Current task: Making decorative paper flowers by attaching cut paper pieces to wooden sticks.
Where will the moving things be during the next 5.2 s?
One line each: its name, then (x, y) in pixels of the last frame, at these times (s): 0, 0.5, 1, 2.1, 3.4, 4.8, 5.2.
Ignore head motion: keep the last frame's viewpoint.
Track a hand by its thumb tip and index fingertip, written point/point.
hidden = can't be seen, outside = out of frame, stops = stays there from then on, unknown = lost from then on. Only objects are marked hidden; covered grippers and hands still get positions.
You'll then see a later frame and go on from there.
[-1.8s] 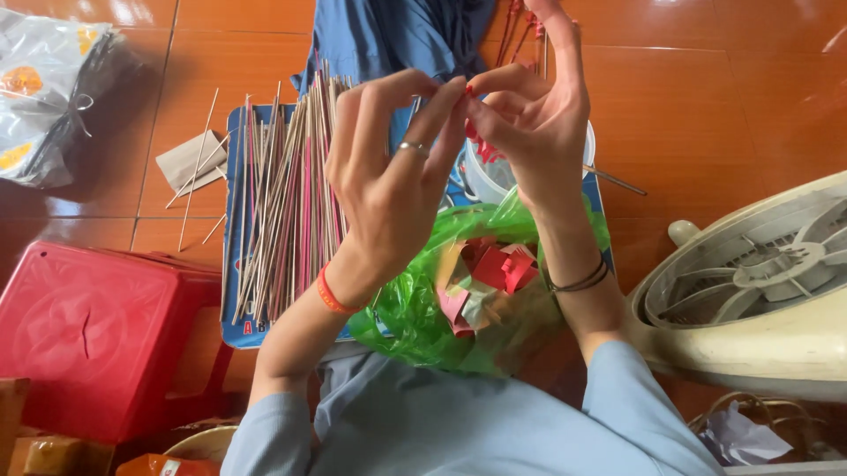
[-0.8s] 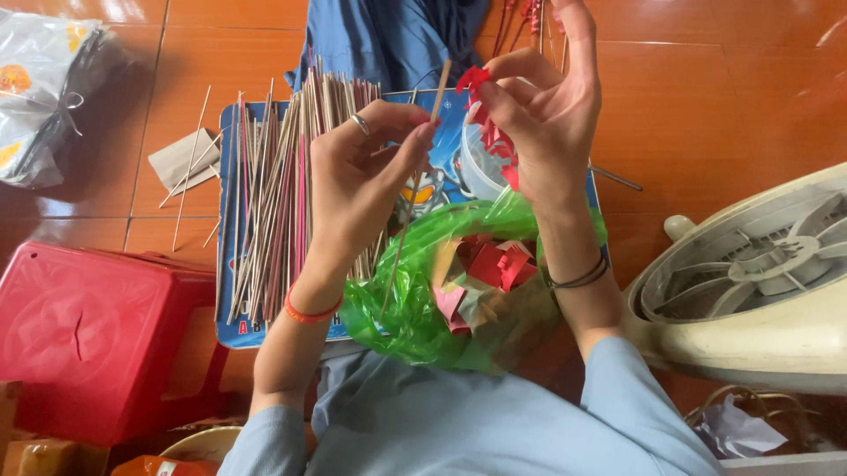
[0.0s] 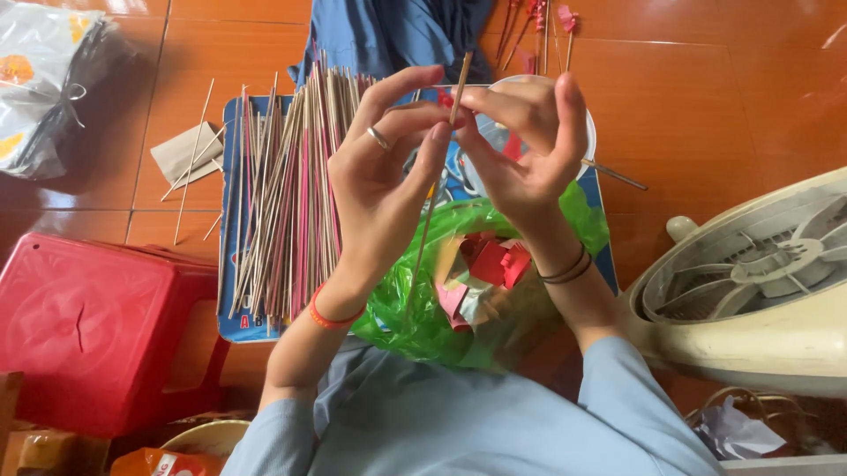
thin wooden stick: (435, 189) (427, 202) (417, 193) (427, 220) (409, 197) (417, 189) (405, 183)
red fringed paper strip: (453, 106) (458, 183) (461, 127) (490, 141) (470, 129) (443, 124) (428, 118)
left hand: (445, 130)/(453, 117) (435, 145)/(443, 134) (425, 143)/(434, 139) (452, 154)/(455, 145) (461, 78)/(453, 69) (410, 91)/(411, 80) (390, 81)/(383, 68)
right hand: (456, 114)/(570, 75) (480, 114)/(484, 10) (464, 125)/(521, 9) (476, 111)/(535, 8) (535, 93)/(568, 1) (416, 184)/(435, 100) (411, 216)/(432, 121)

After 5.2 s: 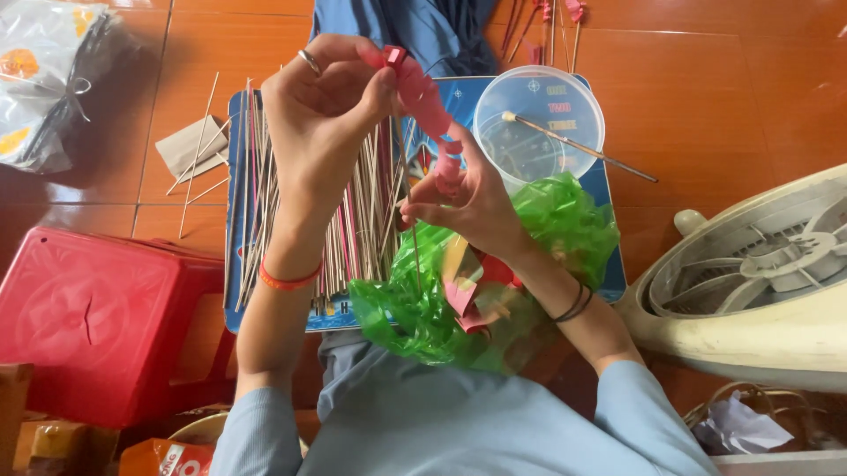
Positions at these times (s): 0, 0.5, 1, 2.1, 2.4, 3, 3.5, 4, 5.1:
red fringed paper strip: (429, 112) (406, 93) (412, 99) (429, 114) (422, 104) (430, 119) (422, 116) stops
left hand: (389, 74)/(382, 62) (385, 75)/(378, 48) (395, 83)/(387, 42) (411, 110)/(355, 13) (413, 109)/(363, 9) (426, 129)/(369, 14) (416, 123)/(374, 23) (420, 127)/(382, 27) (421, 135)/(398, 57)
right hand: (412, 212)/(434, 116) (416, 209)/(423, 119) (417, 211)/(437, 118) (423, 223)/(444, 113) (428, 204)/(446, 119) (421, 211)/(439, 109) (426, 197)/(439, 112) (418, 209)/(457, 110) (448, 173)/(503, 91)

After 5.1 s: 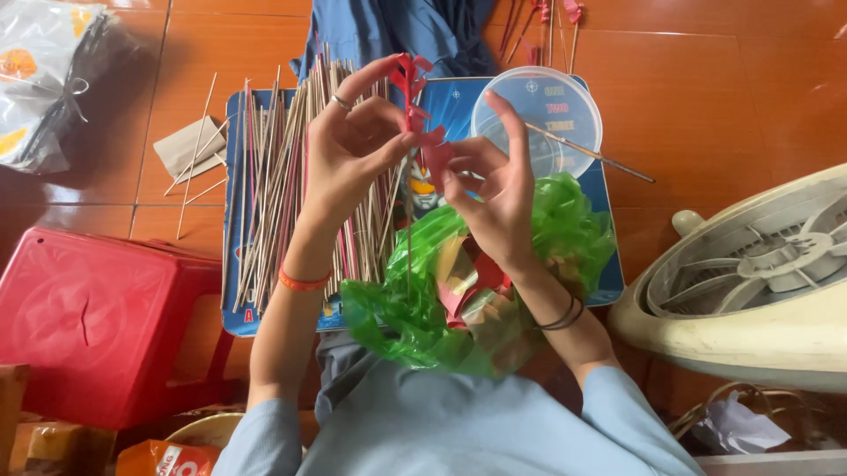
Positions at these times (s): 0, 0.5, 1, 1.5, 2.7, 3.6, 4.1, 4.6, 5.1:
thin wooden stick: (409, 182) (410, 185) (410, 184) (407, 184) (395, 171) (402, 165) stops
red fringed paper strip: (417, 122) (419, 119) (425, 118) (418, 114) (398, 113) (405, 95) (403, 86) (398, 79) (398, 87)
left hand: (416, 137)/(393, 60) (411, 136)/(408, 93) (413, 138)/(408, 97) (410, 135)/(395, 82) (397, 133)/(370, 73) (406, 139)/(375, 72) (403, 138)/(379, 81) (400, 135)/(387, 111) (401, 137)/(400, 135)
right hand: (443, 175)/(498, 92) (434, 181)/(486, 95) (436, 178)/(483, 91) (420, 198)/(471, 105) (403, 223)/(432, 132) (402, 210)/(422, 132) (403, 216)/(426, 135) (403, 211)/(440, 129) (400, 212)/(446, 128)

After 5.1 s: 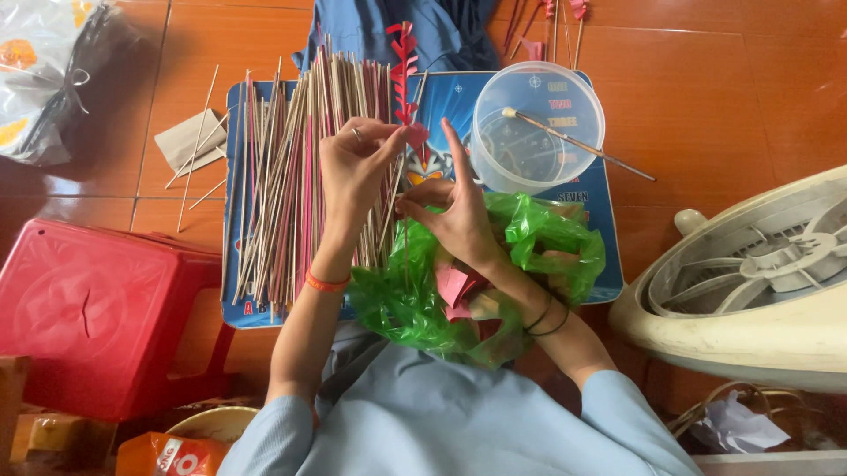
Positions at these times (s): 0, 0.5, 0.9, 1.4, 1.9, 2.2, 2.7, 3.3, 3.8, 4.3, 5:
thin wooden stick: (405, 161) (405, 161) (410, 159) (404, 152) (404, 151) (398, 150) (404, 146) (629, 109) (703, 86) (697, 83) hidden
red fringed paper strip: (404, 82) (407, 80) (412, 78) (404, 74) (402, 70) (396, 67) (402, 64) outside outside (734, 12) hidden
green plastic bag of paper pieces: (474, 278) (474, 278) (474, 278) (474, 278) (474, 278) (474, 278) (474, 278) (474, 278) (507, 282) (481, 280) (481, 272)
left hand: (406, 132)/(405, 131) (408, 137)/(414, 136) (411, 138)/(414, 147) (400, 129)/(408, 138) (398, 128)/(409, 131) (398, 125)/(403, 132) (401, 136)/(413, 143) (378, 112)/(410, 134) (439, 267)/(449, 233) (347, 230)/(342, 221) (381, 238)/(381, 177)
right hand: (404, 209)/(452, 124) (413, 205)/(445, 123) (415, 204)/(440, 124) (407, 196)/(410, 137) (412, 195)/(416, 133) (402, 207)/(440, 128) (410, 202)/(419, 136) (602, 144)/(649, 70) (712, 78)/(778, 47) (699, 79)/(743, 64) (763, 32)/outside

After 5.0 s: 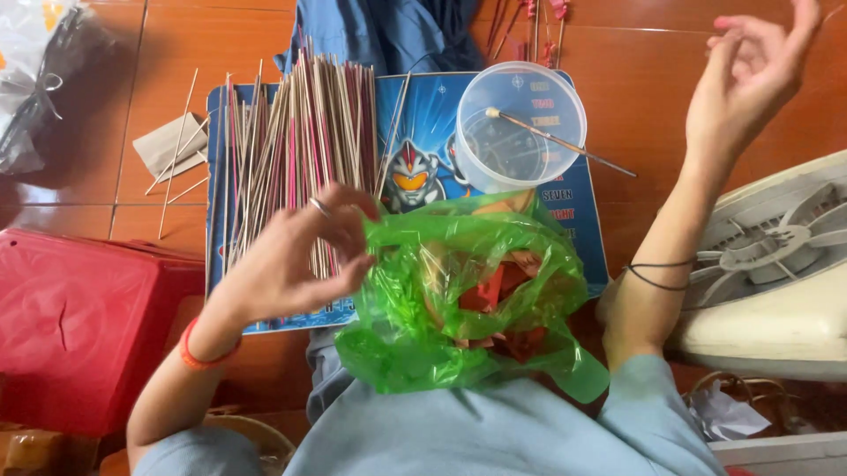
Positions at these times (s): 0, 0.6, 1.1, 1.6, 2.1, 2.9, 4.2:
green plastic bag of paper pieces: (466, 294) (449, 268) (439, 265) (439, 265) (445, 246) (443, 251) (459, 239)
thin wooden stick: (394, 135) (394, 135) (394, 135) (389, 109) (394, 80) hidden (609, 76)
left hand: (369, 257)/(368, 197) (427, 234)/(430, 185) (288, 213)/(294, 245) (386, 137)/(372, 140) (378, 119)/(375, 120) (249, 38)/(268, 22) (470, 272)/(485, 227)
right hand: (731, 46)/outside (522, 157)/(509, 129) (509, 123)/(502, 116) (497, 146)/(485, 123) (457, 234)/(460, 146) (577, 138)/(593, 85) (546, 104)/(596, 47)

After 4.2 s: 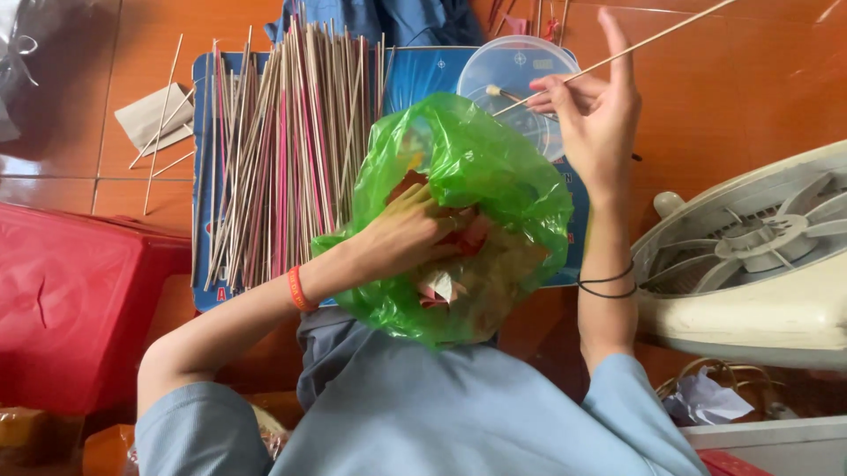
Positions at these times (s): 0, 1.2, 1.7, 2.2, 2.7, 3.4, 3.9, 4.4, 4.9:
green plastic bag of paper pieces: (453, 222) (413, 250) stops
thin wooden stick: (615, 56) (668, 62) (530, 58) (501, 224) (481, 172) (464, 170) (472, 166) (467, 166) (462, 167)
pinkish-red fringed paper strip: hidden (408, 187) (400, 135) (423, 99) (431, 103) (428, 97) (433, 138) (440, 129) (436, 136)
left hand: (464, 257)/(480, 210) (404, 169)/(411, 138) (401, 90)/(415, 91) (419, 49)/(430, 39) (423, 59)/(434, 41) (417, 68)/(429, 44) (401, 75)/(425, 56) (415, 91)/(423, 77) (415, 82)/(422, 72)
right hand: (549, 83)/(604, 23) (584, 72)/(653, 15) (544, 131)/(622, 81) (520, 198)/(593, 114) (480, 180)/(564, 124) (465, 183)/(536, 122) (475, 177)/(555, 115) (474, 184)/(558, 120) (468, 187)/(549, 118)

